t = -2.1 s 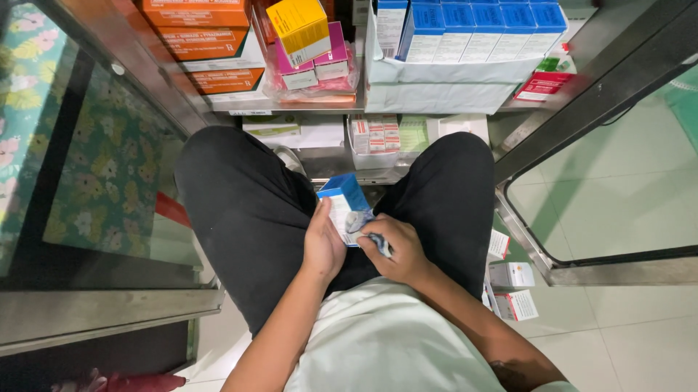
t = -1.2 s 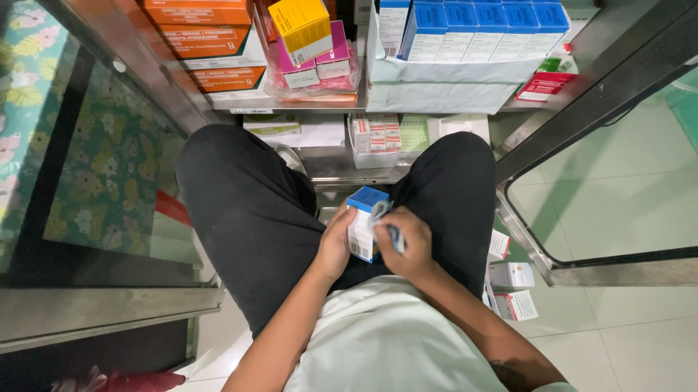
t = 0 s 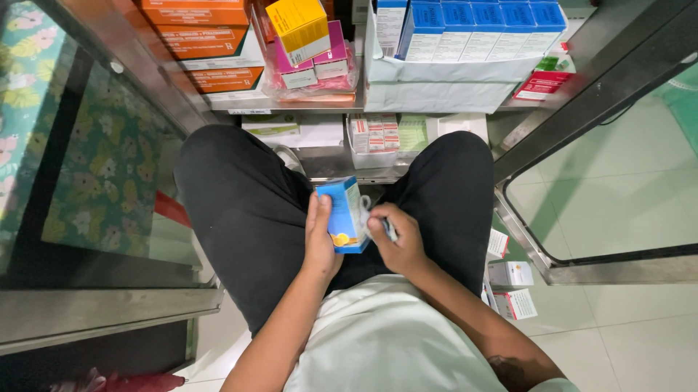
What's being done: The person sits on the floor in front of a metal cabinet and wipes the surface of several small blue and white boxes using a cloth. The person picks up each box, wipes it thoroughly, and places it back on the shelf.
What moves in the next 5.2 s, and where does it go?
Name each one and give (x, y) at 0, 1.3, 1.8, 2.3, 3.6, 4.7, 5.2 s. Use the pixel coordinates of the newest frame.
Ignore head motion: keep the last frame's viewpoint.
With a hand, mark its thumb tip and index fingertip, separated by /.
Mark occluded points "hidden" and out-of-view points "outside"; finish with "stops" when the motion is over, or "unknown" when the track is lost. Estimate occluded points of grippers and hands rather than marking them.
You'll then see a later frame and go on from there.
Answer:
blue and white medicine box: (342, 216) (359, 221) (364, 224) (359, 221) (349, 213) (357, 218) (363, 219)
small grey-white cloth: (374, 218) (387, 213) (392, 214) (385, 214) (375, 218) (376, 219) (386, 216)
left hand: (325, 202)/(328, 189) (341, 206)/(354, 190) (350, 208)/(362, 193) (337, 202)/(350, 196) (340, 202)/(347, 187) (348, 209)/(349, 187) (355, 212)/(356, 188)
right hand: (371, 222)/(369, 220) (384, 211)/(383, 208) (385, 215)/(386, 208) (379, 216)/(379, 213) (370, 221)/(367, 218) (366, 224)/(368, 213) (373, 220)/(379, 210)

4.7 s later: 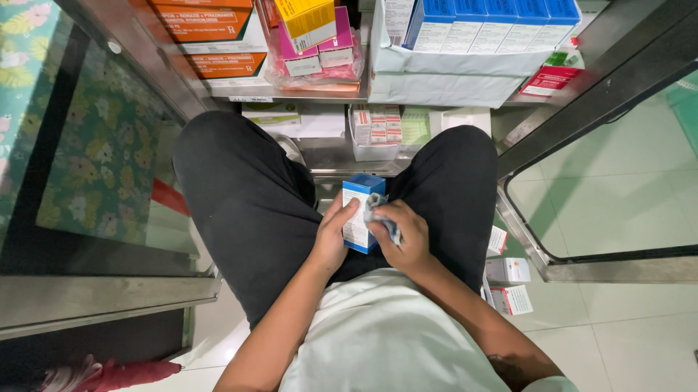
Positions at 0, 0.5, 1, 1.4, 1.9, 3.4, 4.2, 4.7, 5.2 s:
blue and white medicine box: (361, 212) (367, 214) (366, 216) (365, 214) (360, 211) (353, 209) (360, 212) (364, 214) (338, 207)
small grey-white cloth: (381, 215) (391, 211) (395, 205) (388, 211) (388, 204) (383, 210) (389, 207) (384, 210) (367, 222)
left hand: (352, 203)/(353, 181) (359, 206)/(361, 182) (361, 206)/(364, 186) (360, 205)/(363, 185) (349, 200)/(355, 182) (340, 196)/(340, 175) (348, 201)/(349, 178) (366, 208)/(365, 187) (325, 192)/(333, 178)
right hand: (370, 218)/(373, 208) (377, 215)/(384, 205) (384, 207)/(389, 198) (377, 215)/(383, 204) (378, 206)/(382, 200) (380, 208)/(375, 206) (376, 213)/(382, 200) (373, 215)/(378, 202) (363, 230)/(359, 219)

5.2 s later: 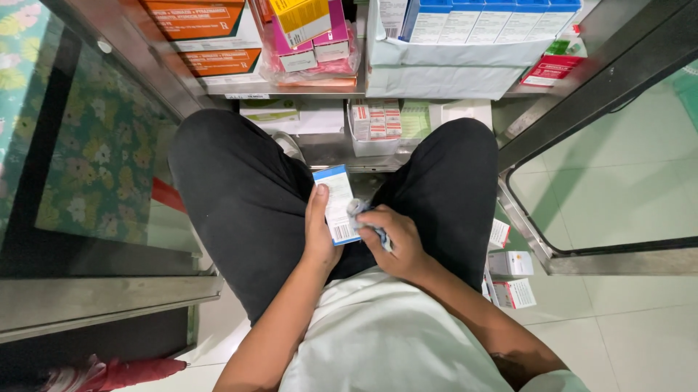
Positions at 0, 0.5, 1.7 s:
blue and white medicine box: (337, 205) (335, 203) (361, 211)
small grey-white cloth: (365, 220) (364, 220) (389, 202)
left hand: (323, 190)/(332, 176) (305, 191)/(332, 180) (347, 204)/(359, 184)
right hand: (361, 227)/(358, 216) (363, 227)/(357, 218) (384, 203)/(384, 196)

